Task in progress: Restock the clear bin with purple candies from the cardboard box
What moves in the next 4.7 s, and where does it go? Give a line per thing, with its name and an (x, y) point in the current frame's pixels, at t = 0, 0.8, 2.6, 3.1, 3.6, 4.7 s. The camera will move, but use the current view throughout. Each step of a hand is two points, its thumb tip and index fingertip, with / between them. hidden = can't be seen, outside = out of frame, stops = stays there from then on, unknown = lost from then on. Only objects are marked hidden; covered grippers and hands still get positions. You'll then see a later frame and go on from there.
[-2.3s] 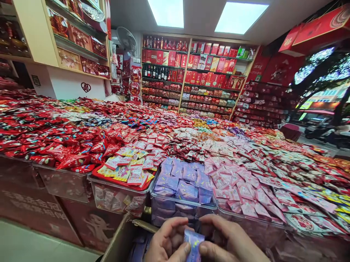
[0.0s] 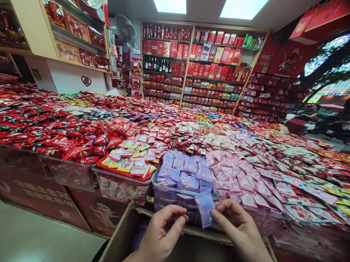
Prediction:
purple candy packet: (205, 208) (169, 160) stops
purple candy packet: hidden hidden hidden hidden (190, 249) (189, 236)
left hand: (185, 219)/(188, 213) (186, 239)/(195, 236) unknown
right hand: (212, 211)/(216, 211) (171, 162)/(170, 161) unknown

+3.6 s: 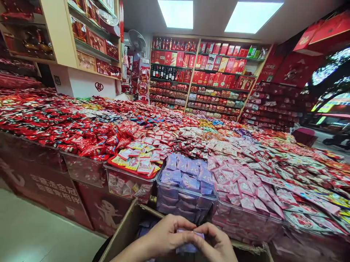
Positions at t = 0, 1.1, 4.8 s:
purple candy packet: (189, 241) (189, 229) (194, 153)
left hand: (198, 237)/(201, 237) (195, 225)/(195, 207) unknown

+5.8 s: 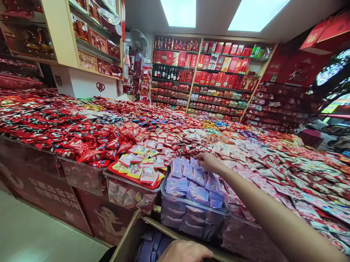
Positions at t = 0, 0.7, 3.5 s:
purple candy packet: (196, 164) (202, 170) (202, 170)
left hand: outside/(214, 261) outside (211, 253)/outside
right hand: (200, 162)/(194, 160) (199, 165)/(189, 163) (219, 259)/outside

